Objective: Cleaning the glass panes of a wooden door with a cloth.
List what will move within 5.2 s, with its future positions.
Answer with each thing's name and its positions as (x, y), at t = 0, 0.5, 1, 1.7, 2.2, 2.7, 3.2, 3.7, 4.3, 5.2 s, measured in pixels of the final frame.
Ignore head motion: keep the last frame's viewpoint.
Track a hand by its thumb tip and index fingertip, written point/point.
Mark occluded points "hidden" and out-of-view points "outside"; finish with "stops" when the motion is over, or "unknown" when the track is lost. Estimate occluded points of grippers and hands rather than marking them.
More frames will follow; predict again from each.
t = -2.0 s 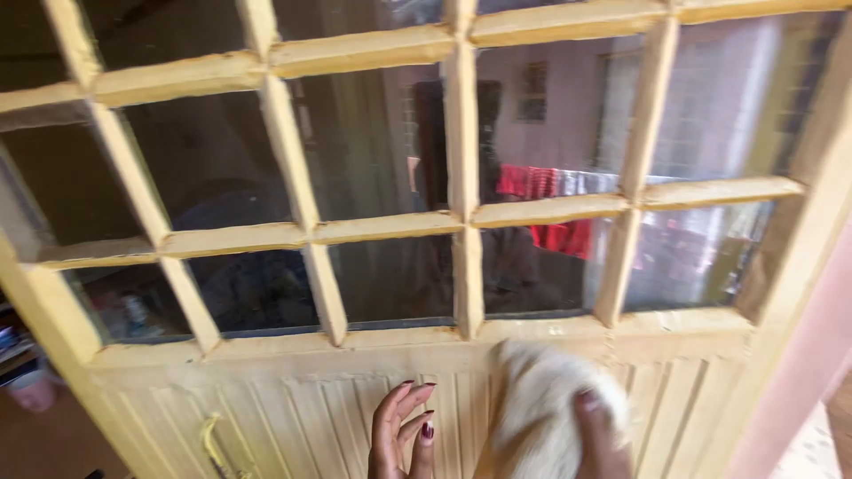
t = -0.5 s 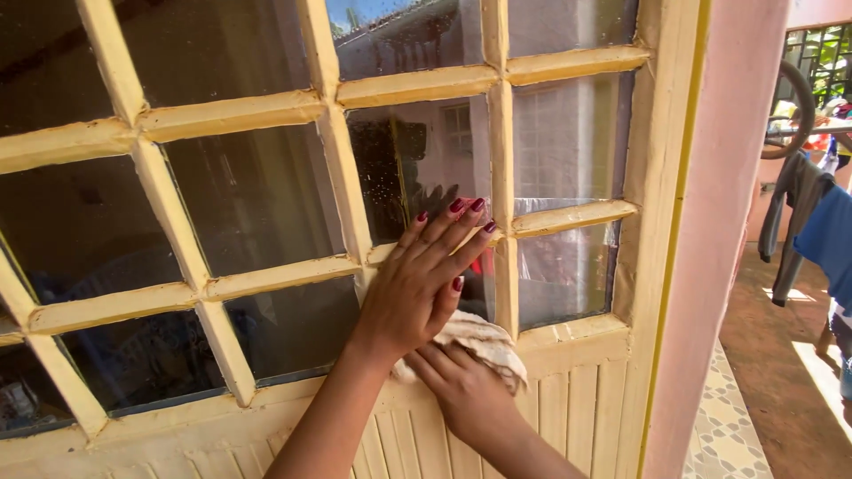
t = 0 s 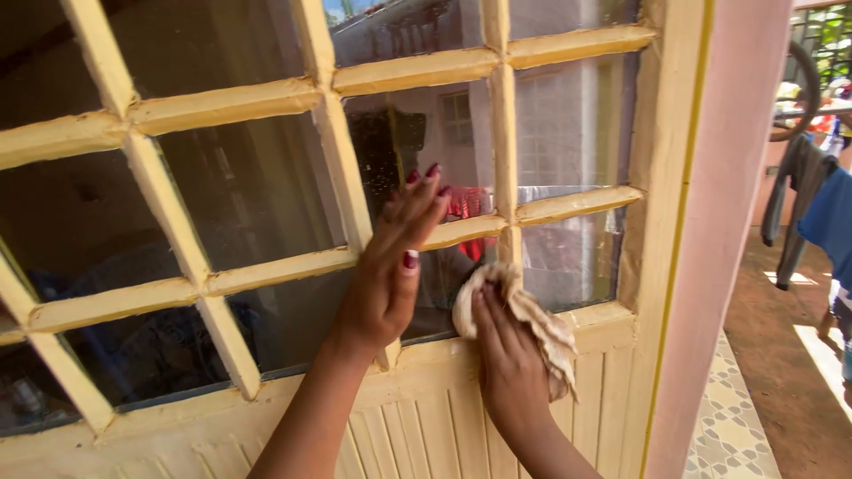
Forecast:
cream cleaning cloth: (516, 326) (426, 306) (470, 358) (456, 274) (487, 302) (443, 356) (465, 284) (425, 251) (489, 236) (481, 304)
left hand: (410, 253)/(441, 194) (357, 260)/(380, 197) (412, 309)/(424, 255) (388, 339)/(373, 289) (354, 371)/(339, 318) (333, 404)/(321, 349) (312, 422)/(286, 370) (315, 416)/(283, 368) (331, 409)/(303, 358) (339, 419)/(307, 366)
right hand: (493, 344)/(477, 293) (380, 321)/(387, 275) (441, 387)/(421, 328) (447, 297)/(421, 262) (447, 315)/(475, 271) (413, 377)/(425, 318) (477, 296)/(498, 256) (375, 261)/(406, 222) (460, 262)/(466, 213) (435, 326)/(464, 280)

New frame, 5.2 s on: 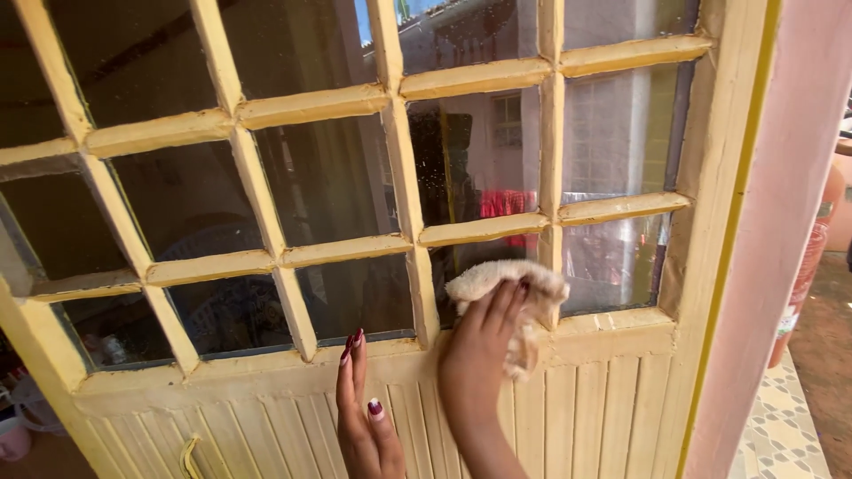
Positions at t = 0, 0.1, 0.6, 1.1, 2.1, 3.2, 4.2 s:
cream cleaning cloth: (510, 303) (488, 308) (503, 335) (609, 261) (570, 318) (590, 291) (604, 202)
left hand: (370, 398)/(344, 347) (360, 400)/(334, 350) (401, 378)/(376, 332) (550, 263)/(549, 214) (550, 258)/(552, 203) (553, 258)/(548, 206) (557, 262)/(533, 215)
right hand: (464, 321)/(495, 279) (442, 334)/(469, 287) (511, 363)/(493, 328) (556, 270)/(590, 231) (535, 335)/(556, 303) (563, 309)/(571, 266) (574, 221)/(562, 179)

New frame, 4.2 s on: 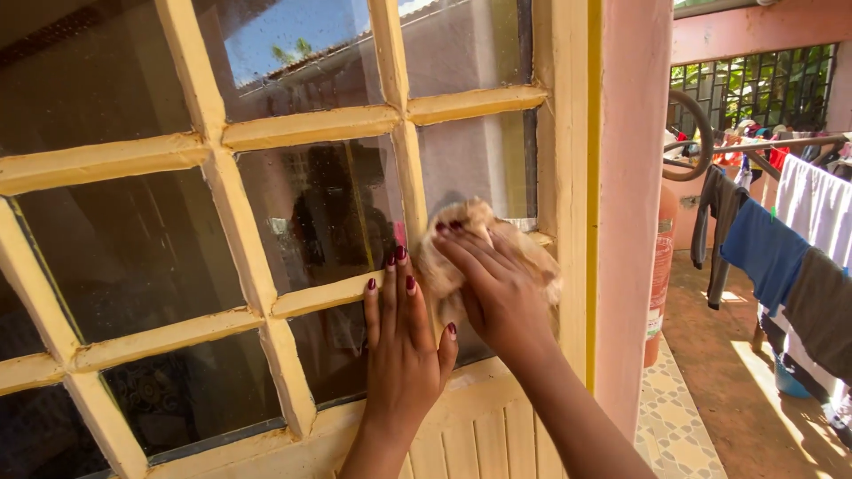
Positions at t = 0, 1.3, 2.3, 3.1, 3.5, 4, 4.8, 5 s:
cream cleaning cloth: (489, 257) (487, 248) (477, 196) (385, 225) (319, 236) (397, 271) (408, 251) (357, 210)
left hand: (448, 323)/(412, 278) (446, 328)/(411, 280) (453, 330)/(419, 281) (306, 412)/(238, 361) (235, 372)/(160, 305) (391, 298)/(384, 237) (373, 235)/(397, 181) (299, 203)/(301, 132)
right hand: (463, 276)/(444, 234) (457, 267)/(451, 209) (450, 174)/(471, 125) (296, 216)/(354, 152) (241, 256)/(286, 178) (363, 317)/(359, 252) (331, 291)/(373, 226) (272, 251)/(311, 177)

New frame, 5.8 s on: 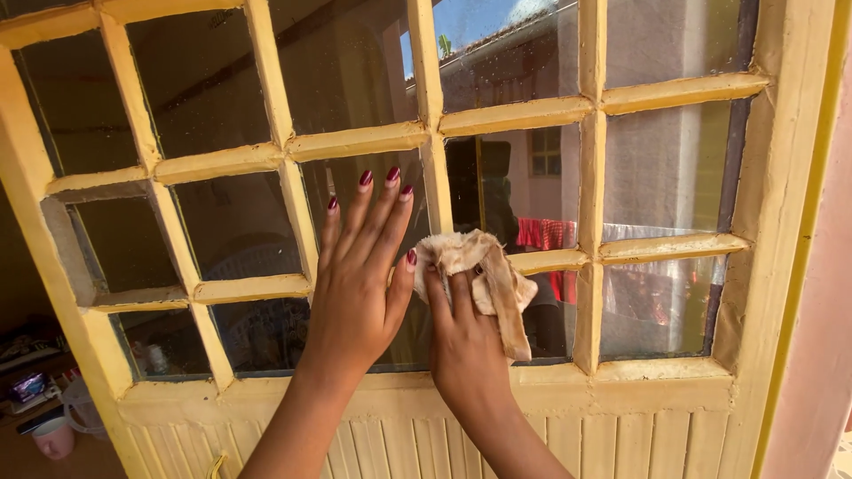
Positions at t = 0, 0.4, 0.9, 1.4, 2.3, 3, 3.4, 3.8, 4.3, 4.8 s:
cream cleaning cloth: (475, 282) (452, 269) (425, 219) (447, 234) (355, 206) (372, 190) (347, 216) (357, 280) (432, 310) (371, 354)
left hand: (409, 251)/(406, 187) (410, 250)/(414, 188) (428, 241)/(427, 190) (455, 236)/(453, 183) (348, 243)/(313, 201) (358, 230)/(347, 181) (331, 257)/(311, 212) (345, 318)/(325, 276) (423, 346)/(401, 303) (368, 388)/(346, 347)
right hand: (444, 323)/(435, 263) (392, 276)/(406, 220) (371, 268)/(384, 223) (429, 385)/(444, 330) (330, 276)/(330, 206) (363, 234)/(375, 178) (344, 269)/(336, 213) (377, 331)/(354, 284) (423, 359)/(430, 312) (386, 412)/(376, 359)

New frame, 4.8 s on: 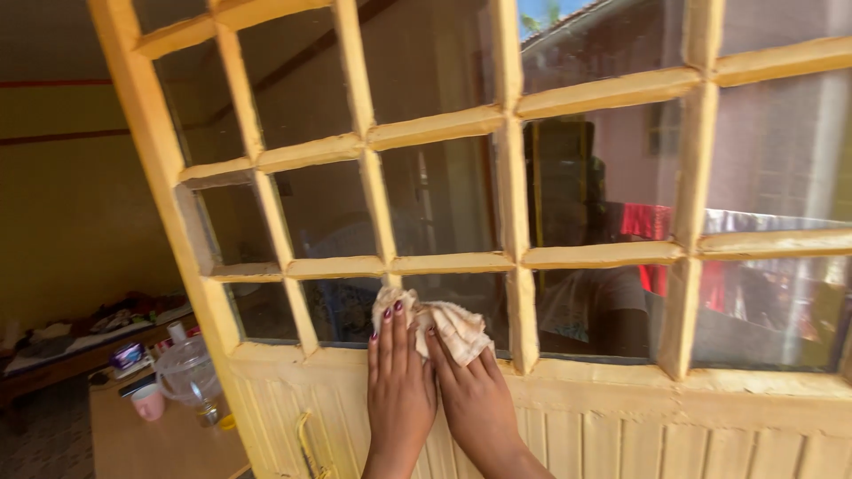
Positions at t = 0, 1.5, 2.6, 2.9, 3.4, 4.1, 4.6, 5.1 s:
cream cleaning cloth: (433, 326) (412, 291) (366, 229) (355, 228) (318, 222) (323, 271) (308, 223) (320, 320)
left hand: (429, 356)/(411, 318) (426, 307)/(416, 272) (313, 250)/(279, 186) (242, 234)/(227, 194) (208, 190)/(194, 150) (224, 176)/(202, 136) (221, 177)/(191, 138) (222, 178)/(191, 142)
right hand: (444, 381)/(437, 331) (551, 460)/(557, 406) (319, 235)/(340, 182) (289, 241)/(330, 186) (288, 247)/(274, 197) (306, 297)/(286, 253) (285, 225)/(273, 176) (309, 352)/(278, 308)

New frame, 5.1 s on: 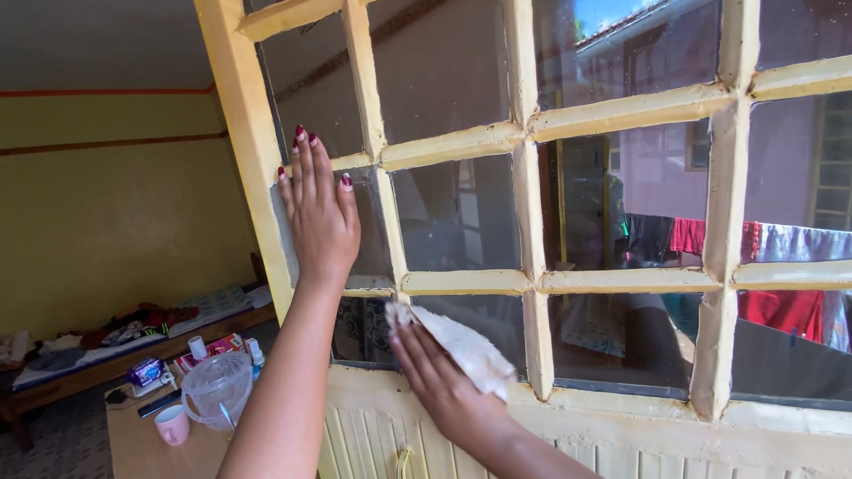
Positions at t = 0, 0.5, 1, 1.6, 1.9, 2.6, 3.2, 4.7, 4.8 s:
cream cleaning cloth: (450, 346) (534, 348) (466, 371) (567, 419) (531, 419) (451, 363) (382, 364) (430, 364) (421, 339)
left hand: (342, 180)/(312, 138) (347, 180)/(313, 140) (349, 177)/(317, 138) (347, 178)/(315, 139) (348, 177)/(316, 140) (355, 174)/(320, 135) (355, 178)/(321, 139) (361, 185)/(332, 145) (359, 184)/(330, 144)
right hand: (436, 383)/(405, 331) (498, 364)/(482, 315) (451, 404)/(422, 353) (542, 445)/(514, 400) (498, 434)/(493, 391) (467, 341)/(462, 305) (315, 368)/(331, 324) (402, 377)/(386, 335) (391, 353)/(376, 315)

